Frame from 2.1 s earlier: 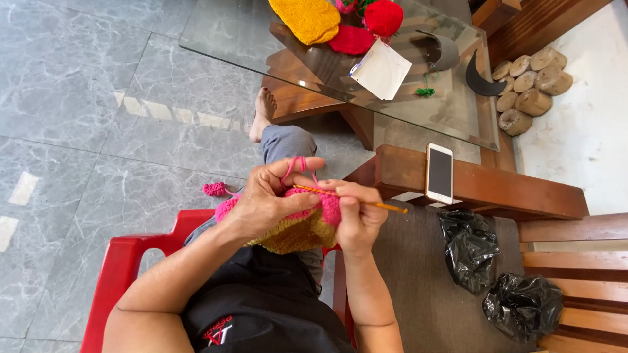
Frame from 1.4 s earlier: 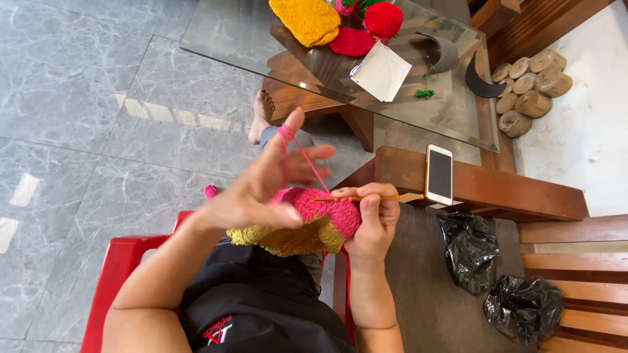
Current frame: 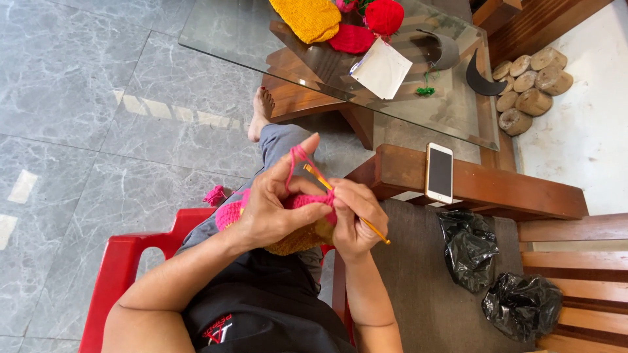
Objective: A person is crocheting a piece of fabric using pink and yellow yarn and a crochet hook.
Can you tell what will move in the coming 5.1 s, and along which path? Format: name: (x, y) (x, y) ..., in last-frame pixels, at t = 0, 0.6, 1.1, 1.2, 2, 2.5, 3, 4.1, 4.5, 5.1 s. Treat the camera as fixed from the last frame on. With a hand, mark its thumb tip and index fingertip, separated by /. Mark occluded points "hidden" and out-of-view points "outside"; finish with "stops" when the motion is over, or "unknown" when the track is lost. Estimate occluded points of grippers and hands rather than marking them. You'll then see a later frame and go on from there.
orange crochet hook: (346, 204) (362, 237) (367, 242) (370, 239) (362, 201) (356, 211) (370, 201) (337, 209) (376, 221) (373, 208)
left hand: (329, 213)/(314, 136) (315, 198)/(310, 139) (303, 199)/(313, 145) (306, 199)/(317, 146) (327, 216)/(320, 148) (322, 215)/(321, 152) (308, 207)/(317, 162) (323, 202)/(320, 154) (310, 193)/(307, 176) (290, 159)/(283, 170)
right hand: (335, 200)/(335, 193) (356, 240)/(356, 223) (367, 251)/(362, 233) (369, 248)/(362, 230) (365, 201)/(356, 195) (352, 199)/(342, 195) (382, 200)/(367, 198) (322, 208)/(326, 203) (374, 224)/(358, 213) (380, 208)/(366, 205)

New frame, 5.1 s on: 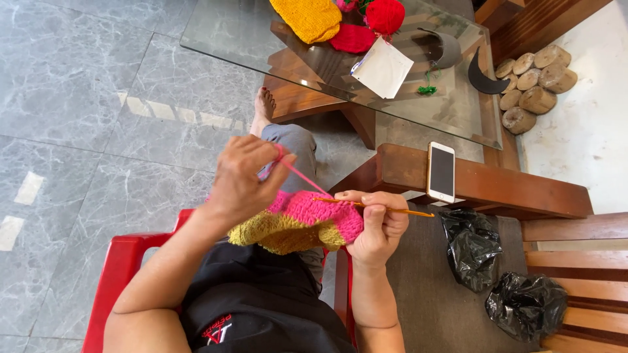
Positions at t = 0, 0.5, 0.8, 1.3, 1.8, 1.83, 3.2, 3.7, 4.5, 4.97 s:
orange crochet hook: (374, 207) (346, 210) (358, 214) (384, 218) (349, 207) (350, 208) (359, 244) (348, 234) (382, 225) (383, 219)
pink and yellow crocheted piece: (296, 223) (281, 215) (294, 224) (295, 223) (293, 222) (293, 223) (294, 224) (289, 225) (297, 230) (295, 230)
left hand: (291, 157)/(284, 168) (330, 204)/(309, 140) (324, 213)/(316, 138) (314, 201)/(324, 152) (327, 196)/(320, 145) (325, 194)/(318, 144) (305, 190)/(313, 151) (317, 193)/(317, 153) (315, 206)/(328, 172) (313, 204)/(320, 181)
right hand: (381, 207)/(368, 204) (333, 203)/(333, 198) (355, 216)/(347, 204) (388, 221)/(372, 213) (334, 207)/(337, 201) (339, 208)/(341, 202) (348, 243)/(351, 230) (341, 232)/(343, 225) (383, 226)/(366, 217) (383, 219)/(372, 216)

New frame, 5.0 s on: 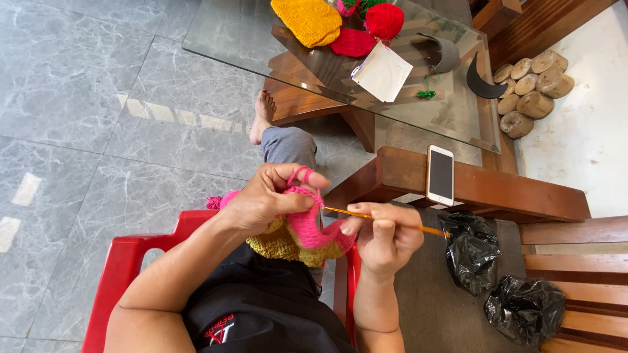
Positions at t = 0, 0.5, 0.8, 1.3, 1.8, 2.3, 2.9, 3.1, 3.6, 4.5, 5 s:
orange crochet hook: (385, 221) (381, 196) (376, 193) (345, 199) (371, 193) (375, 222) (365, 235) (375, 218) (377, 201) (345, 212) (375, 236)
left hand: (315, 205)/(322, 182) (316, 192)/(321, 183) (279, 167)/(301, 185) (332, 209)/(323, 143) (316, 207)/(320, 156) (316, 199)/(321, 158) (314, 199)/(314, 160) (316, 201)/(316, 172) (303, 180)/(293, 181) (327, 209)/(300, 129) (317, 200)/(315, 138)
right hand: (384, 220)/(373, 218) (387, 190)/(375, 192) (385, 186)/(375, 189) (337, 202)/(330, 195) (386, 190)/(372, 189) (366, 213)/(360, 209) (360, 236)/(352, 222) (374, 219)/(364, 209) (389, 196)/(375, 196) (333, 214)/(334, 206) (373, 239)/(366, 226)

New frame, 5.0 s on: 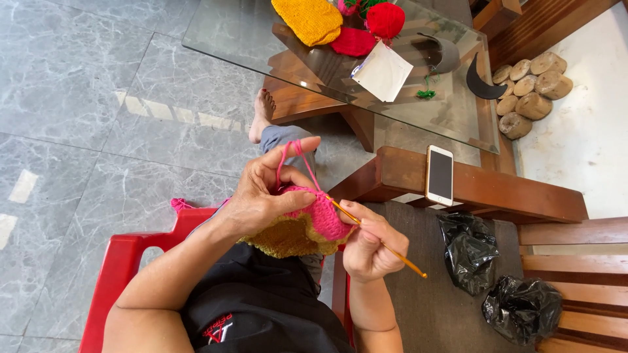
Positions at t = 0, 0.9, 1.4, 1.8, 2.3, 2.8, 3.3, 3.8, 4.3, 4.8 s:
orange crochet hook: (376, 236) (374, 234) (375, 242) (361, 208) (387, 201) (361, 211) (384, 209) (338, 217) (379, 244) (377, 208)
left hand: (317, 200)/(316, 138) (314, 200)/(321, 153) (309, 201)/(323, 162) (334, 210)/(334, 157) (277, 174)/(277, 199) (332, 214)/(324, 140) (323, 213)/(325, 154) (331, 209)/(323, 148) (318, 207)/(318, 175) (307, 189)/(308, 186)
right hand: (373, 239)/(366, 226) (372, 239)/(364, 225) (375, 248)/(366, 235) (361, 209)/(350, 200) (402, 200)/(385, 197) (354, 206)/(350, 204) (401, 209)/(385, 207) (326, 212)/(329, 212) (380, 256)/(367, 228) (390, 205)/(375, 204)

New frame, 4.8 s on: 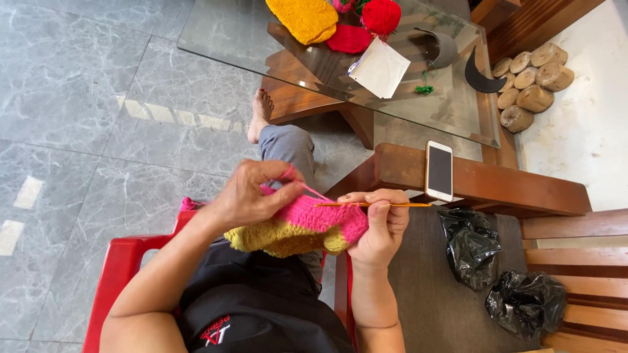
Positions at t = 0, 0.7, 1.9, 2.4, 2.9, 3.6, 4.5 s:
orange crochet hook: (374, 205) (340, 213) (385, 207) (365, 229) (347, 218) (367, 246) (362, 203)
pink and yellow crocheted piece: (297, 226) (285, 220) (302, 229) (292, 231) stops
left hand: (303, 188)/(304, 185) (329, 208)/(304, 134) (305, 184)/(303, 182) (333, 209)/(304, 123) (323, 199)/(307, 127) (306, 199)/(315, 143) (324, 208)/(327, 155)
right hand: (387, 202)/(372, 202) (330, 208)/(333, 205) (398, 207)/(385, 203) (363, 229)/(361, 225) (343, 220)/(342, 212) (363, 253)/(361, 238) (363, 202)/(354, 199)

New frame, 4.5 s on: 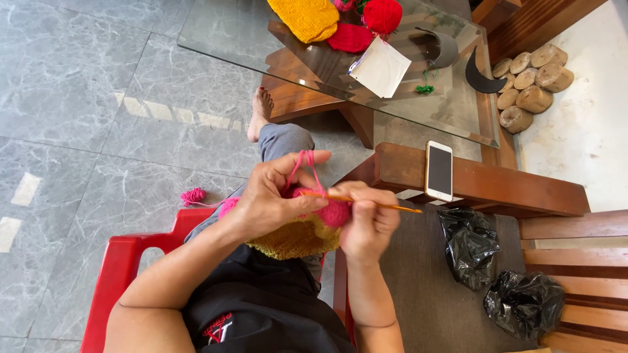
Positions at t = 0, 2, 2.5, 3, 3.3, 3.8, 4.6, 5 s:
orange crochet hook: (363, 202) (343, 137) (313, 154) (374, 177) (392, 216) (377, 204) (397, 205) (391, 210)
pink and yellow crocheted piece: (292, 227) (299, 187) (283, 192) (319, 194) (318, 201) (321, 196) (321, 213) (315, 209)
left hand: (325, 206)/(328, 154) (321, 138)/(306, 147) (275, 152)/(276, 149) (329, 166)/(327, 170) (350, 193)/(343, 201) (356, 184)/(358, 131) (335, 204)/(359, 166) (337, 202)/(354, 167)

